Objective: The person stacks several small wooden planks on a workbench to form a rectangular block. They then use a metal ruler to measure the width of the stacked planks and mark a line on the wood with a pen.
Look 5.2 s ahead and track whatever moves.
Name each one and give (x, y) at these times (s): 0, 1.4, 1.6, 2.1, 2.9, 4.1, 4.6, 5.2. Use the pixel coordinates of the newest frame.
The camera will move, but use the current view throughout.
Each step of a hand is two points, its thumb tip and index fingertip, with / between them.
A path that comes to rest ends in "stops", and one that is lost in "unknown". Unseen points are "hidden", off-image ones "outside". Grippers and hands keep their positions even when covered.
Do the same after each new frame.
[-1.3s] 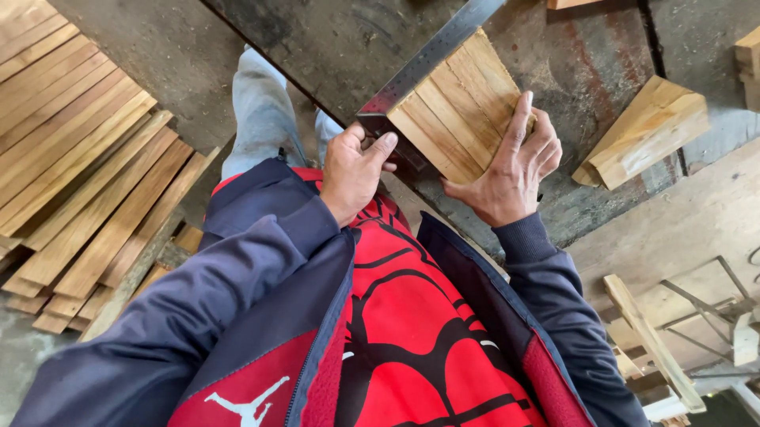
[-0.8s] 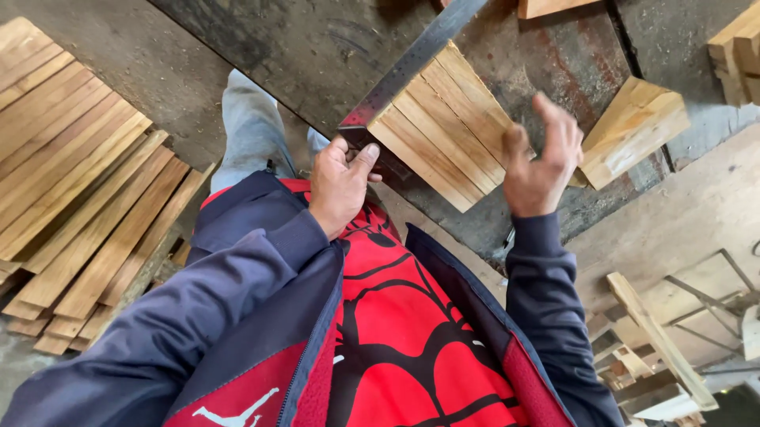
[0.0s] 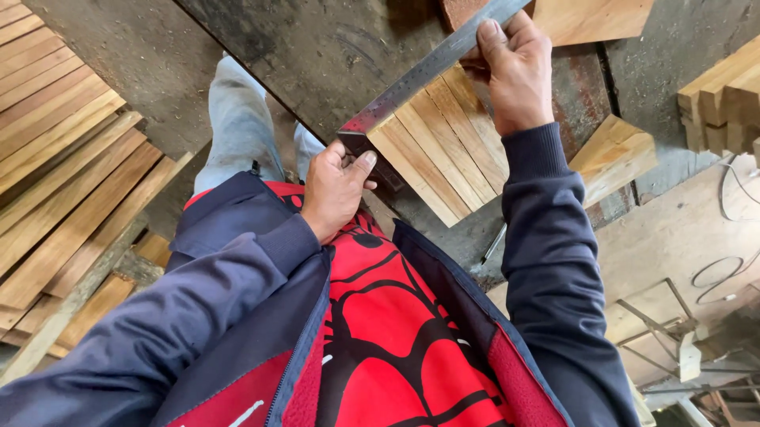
metal try square with dark handle: (418, 75) (409, 72) (408, 71) (414, 69) (418, 70) (410, 68) (382, 8) (408, 1)
block of stacked small wooden planks: (442, 142) (453, 144) (455, 142) (458, 145) (453, 146) (450, 144) (444, 147) (444, 147)
left hand: (373, 154)/(357, 170) (375, 151)/(360, 160) (376, 151)/(363, 155) (373, 154)/(364, 153) (376, 155)/(374, 151) (360, 139)/(350, 141) (302, 71)/(293, 74) outside
right hand: (483, 20)/(480, 30) (450, 131)/(491, 93) (450, 131)/(492, 94) (453, 136)/(508, 95) (443, 138)/(492, 95) (429, 217)/(513, 137) (418, 199)/(500, 105) (453, 208)/(577, 148)

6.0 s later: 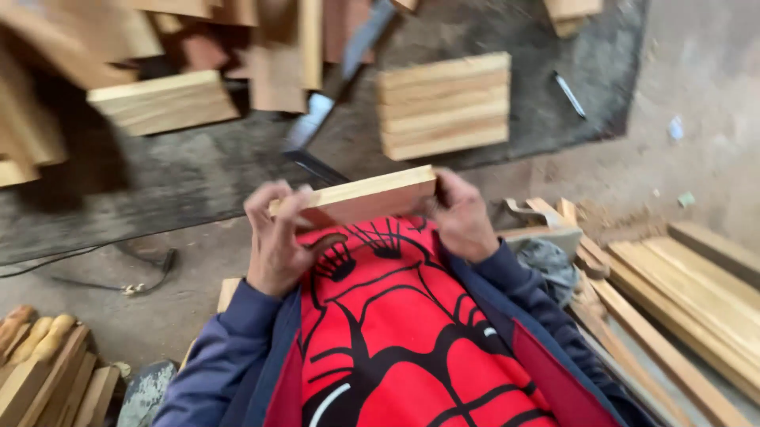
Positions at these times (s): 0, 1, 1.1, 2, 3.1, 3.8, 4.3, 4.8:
small light wooden plank: (354, 197) (477, 208) (471, 198) (453, 162) (447, 158) stops
left hand: (338, 231)/(302, 189) (443, 225)/(447, 207) (426, 221)/(435, 199) (406, 180)/(393, 166) (406, 174)/(396, 161) (408, 172)/(399, 168) (409, 170)/(397, 161) (330, 166)/(288, 168)
right hand: (415, 200)/(414, 176) (496, 207)/(510, 183) (498, 198)/(521, 173) (493, 162)/(511, 139) (499, 156)/(506, 144) (504, 156)/(508, 145) (501, 156)/(505, 145) (515, 160)/(531, 141)

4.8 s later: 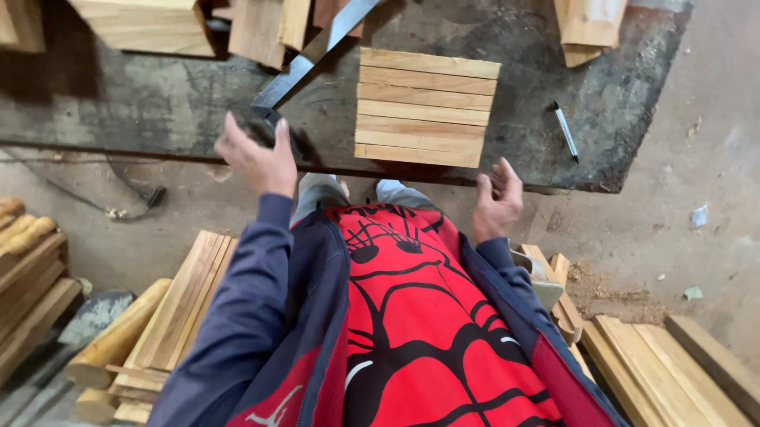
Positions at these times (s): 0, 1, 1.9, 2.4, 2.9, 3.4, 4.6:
metal try square with dark handle: (315, 50) (328, 96) (346, 86) stops
left hand: (285, 126)/(236, 113) (322, 177)/(317, 167) (344, 158)/(337, 146) stops
right hand: (482, 177)/(502, 161) (487, 139)/(503, 124) (475, 135)/(486, 121) (475, 139)/(484, 129) (475, 148)/(493, 138) (463, 154)/(488, 134) (446, 150)/(471, 129)

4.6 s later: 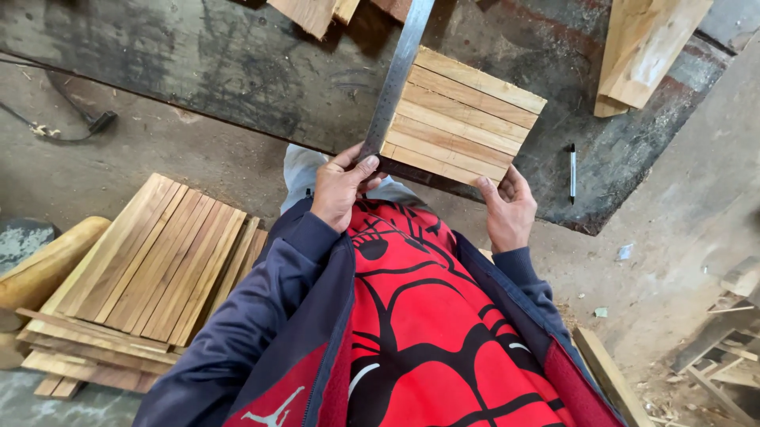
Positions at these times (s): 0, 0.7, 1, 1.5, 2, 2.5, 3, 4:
metal try square with dark handle: (395, 81) (396, 81) (382, 80) (397, 82) (647, 230) (561, 212) (488, 296) (476, 282)
left hand: (376, 158)/(371, 144) (376, 159)/(371, 144) (362, 165)/(356, 149) (376, 223)/(362, 210) (473, 227)/(552, 141) (464, 209)/(537, 135) (499, 207)/(546, 117) (565, 113)/(500, 116)
right hand: (477, 178)/(503, 161) (476, 178)/(508, 160) (480, 179)/(517, 162) (484, 248)/(509, 221) (644, 310)/(647, 308) (497, 256)/(498, 252) (485, 210)/(465, 225) (457, 189)/(458, 182)

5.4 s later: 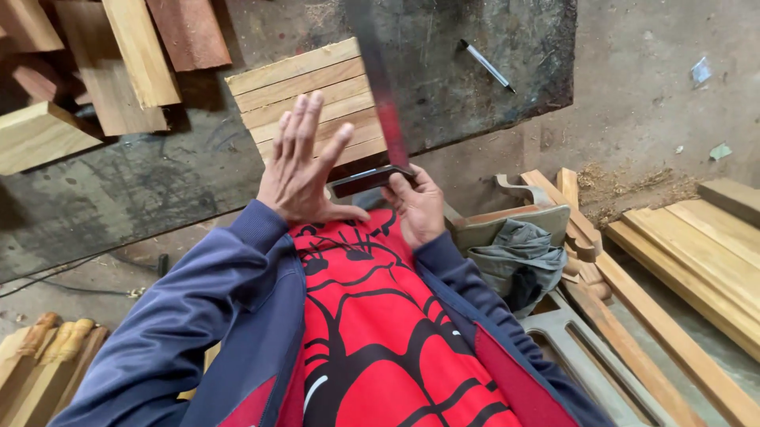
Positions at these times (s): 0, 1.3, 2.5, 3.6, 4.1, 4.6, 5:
metal try square with dark handle: (380, 89) (357, 83) (363, 83) stops
left hand: (372, 221)/(348, 124) (364, 171)/(374, 107) stops
right hand: (396, 176)/(400, 166) (383, 162)/(388, 158) stops

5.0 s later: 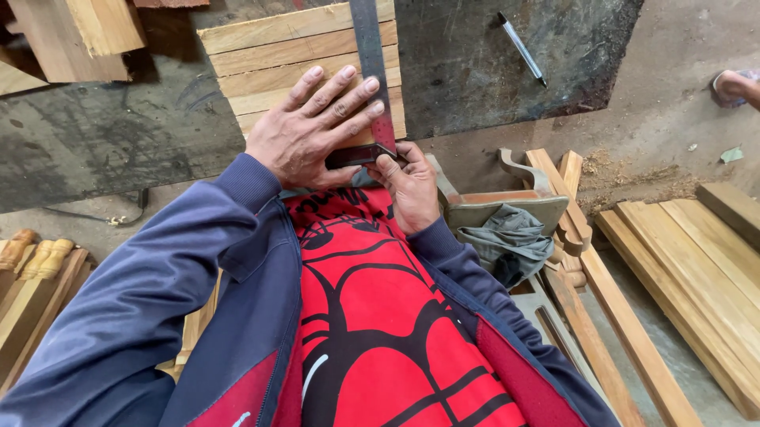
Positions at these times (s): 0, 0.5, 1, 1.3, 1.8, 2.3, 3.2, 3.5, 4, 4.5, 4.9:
pen with black cap: (521, 49) (521, 49) (521, 49) (521, 49) (521, 49) (521, 49) (521, 49) (512, 52) (486, 54) (408, 60) (402, 63)
right hand: (382, 157)/(386, 150) (382, 158)/(387, 151) (382, 157)/(386, 150) (381, 156)/(386, 149) (382, 157)/(385, 149) (382, 156)/(386, 149) (508, 78)/(545, 48) (525, 65)/(526, 68) (435, 38)/(443, 36) (386, 39)/(385, 26) (382, 48)/(376, 29)

